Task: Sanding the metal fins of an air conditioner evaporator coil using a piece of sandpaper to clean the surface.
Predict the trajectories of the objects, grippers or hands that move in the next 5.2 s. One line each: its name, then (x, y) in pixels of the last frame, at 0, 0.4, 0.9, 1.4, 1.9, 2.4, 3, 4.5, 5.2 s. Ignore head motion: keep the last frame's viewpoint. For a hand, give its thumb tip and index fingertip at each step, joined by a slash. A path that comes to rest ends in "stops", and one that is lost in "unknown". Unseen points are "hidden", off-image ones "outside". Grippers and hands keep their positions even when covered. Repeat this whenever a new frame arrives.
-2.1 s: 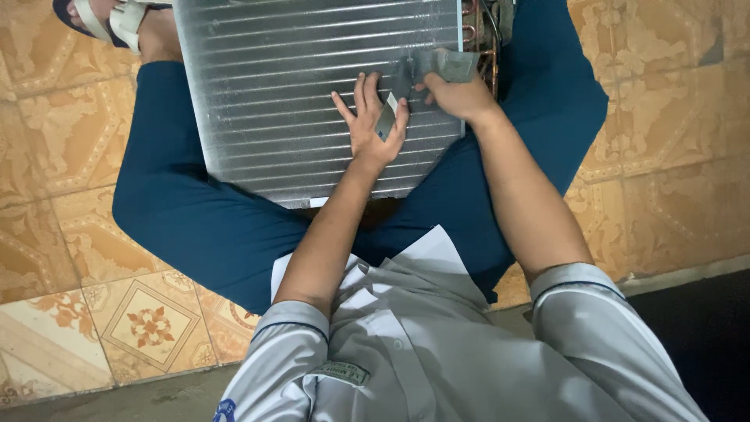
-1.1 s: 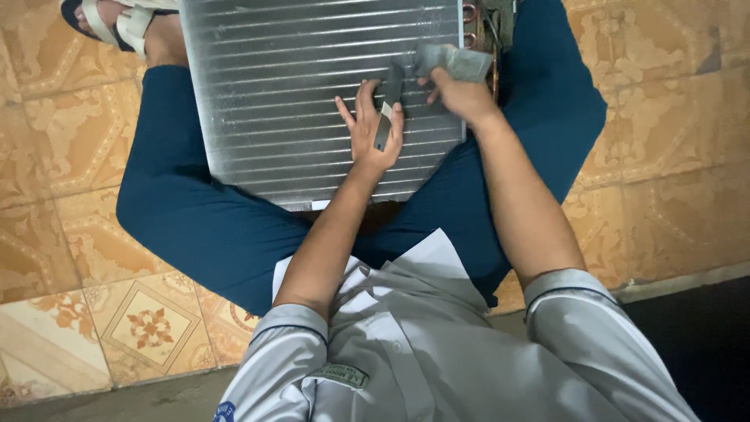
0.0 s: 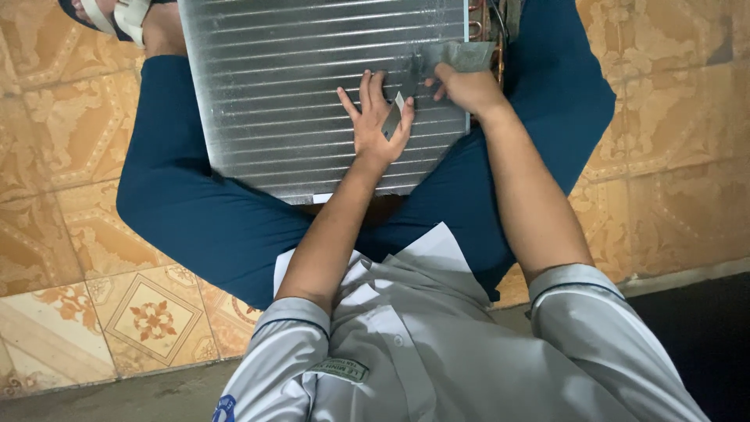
left hand: (409, 101)/(380, 75) (410, 102)/(380, 75) (410, 101)/(381, 73) (405, 99)/(379, 73) (405, 99)/(379, 73) (408, 102)/(380, 74) (410, 104)/(400, 104) (408, 104)/(382, 77) (407, 106)/(384, 75)

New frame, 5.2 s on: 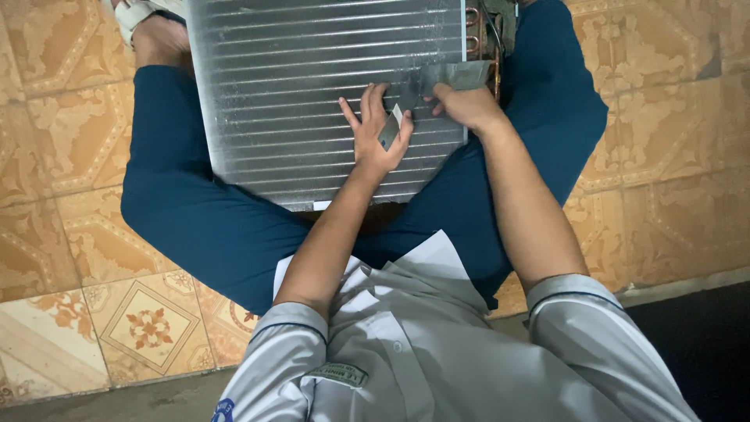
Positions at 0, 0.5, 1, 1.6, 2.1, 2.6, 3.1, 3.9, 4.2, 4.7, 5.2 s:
grey-green piece of sandpaper: (456, 75) (455, 77) (476, 57) (454, 67) (453, 68) (450, 69) (467, 53) (461, 62) (462, 60) stops
narrow grey metal blade: (396, 115) (396, 116) (381, 108) (389, 108) (394, 109) (397, 109) (389, 108) (398, 112) (398, 111) (395, 106) (391, 108)
left hand: (407, 115)/(385, 85) (408, 115)/(391, 85) (393, 105)/(377, 82) (399, 108)/(380, 85) (406, 108)/(379, 83) (408, 109)/(377, 83) (400, 106)/(380, 80) (409, 110)/(407, 88) (410, 110)/(405, 91) (405, 105)/(399, 102) (403, 108)/(380, 86)
right hand: (434, 91)/(428, 104) (438, 92)/(428, 89) (456, 65)/(445, 67) (435, 78)/(428, 49) (435, 80)/(426, 54) (436, 82)/(426, 59) (449, 65)/(443, 32) (444, 73)/(435, 47) (448, 73)/(438, 47) (450, 68)/(452, 38) (448, 68)/(448, 43)

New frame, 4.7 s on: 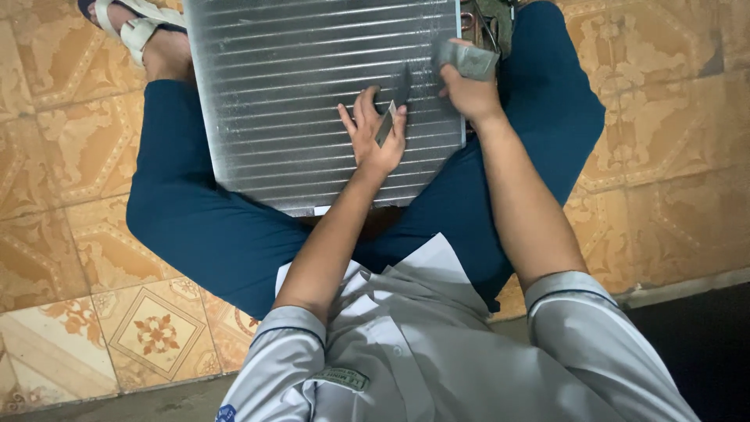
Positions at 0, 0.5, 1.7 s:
left hand: (403, 109)/(397, 107) (400, 113)/(377, 91) (401, 116)/(393, 98)
right hand: (447, 72)/(448, 42) (445, 71)/(445, 47) (443, 76)/(441, 59)

